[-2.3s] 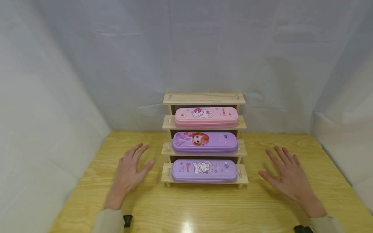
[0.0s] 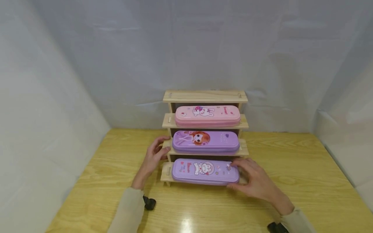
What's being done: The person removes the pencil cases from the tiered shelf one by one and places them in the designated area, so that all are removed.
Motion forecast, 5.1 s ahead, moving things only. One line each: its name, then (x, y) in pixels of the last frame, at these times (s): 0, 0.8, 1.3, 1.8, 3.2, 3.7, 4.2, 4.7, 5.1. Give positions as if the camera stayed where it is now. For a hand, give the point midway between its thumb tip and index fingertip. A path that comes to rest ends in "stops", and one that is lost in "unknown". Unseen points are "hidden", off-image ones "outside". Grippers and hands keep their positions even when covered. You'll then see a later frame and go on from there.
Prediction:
lavender pencil case with bunny print: (206, 171) (210, 171) (218, 171) (228, 170) (255, 171) (267, 172) (282, 172) (291, 164) (282, 156)
right hand: (223, 174) (226, 174) (233, 170) (240, 171) (266, 170) (280, 171) (296, 173) (305, 165) (290, 156)

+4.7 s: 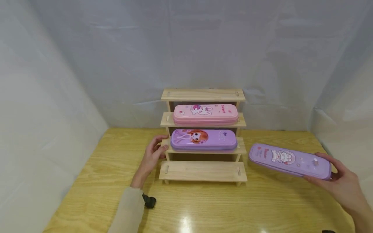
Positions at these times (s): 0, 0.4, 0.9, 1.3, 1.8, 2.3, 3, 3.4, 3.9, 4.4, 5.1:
lavender pencil case with bunny print: (288, 161) (279, 153) (273, 143) (272, 140) (270, 145) (264, 151) (261, 148) stops
right hand: (302, 163) (287, 154) (282, 146) (280, 144) (275, 157) (266, 165) (269, 160) (264, 153) (248, 149) (234, 142) (220, 139)

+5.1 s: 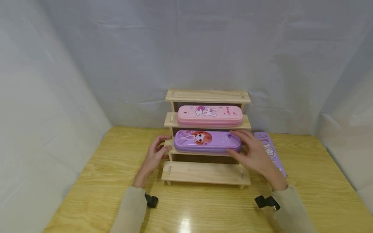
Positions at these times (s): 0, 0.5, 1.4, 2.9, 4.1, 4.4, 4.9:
purple pencil case with red-haired girl print: (207, 140) (208, 142) (216, 150) (247, 156) (288, 157) (295, 153) (299, 149)
right hand: (223, 141) (221, 143) (228, 156) (259, 166) (296, 173) (301, 169) (303, 163)

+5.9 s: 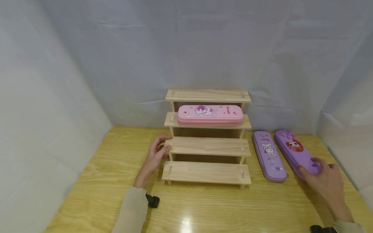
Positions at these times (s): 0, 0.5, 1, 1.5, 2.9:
right hand: (298, 162) (293, 163) (293, 157) (283, 142) (233, 118)

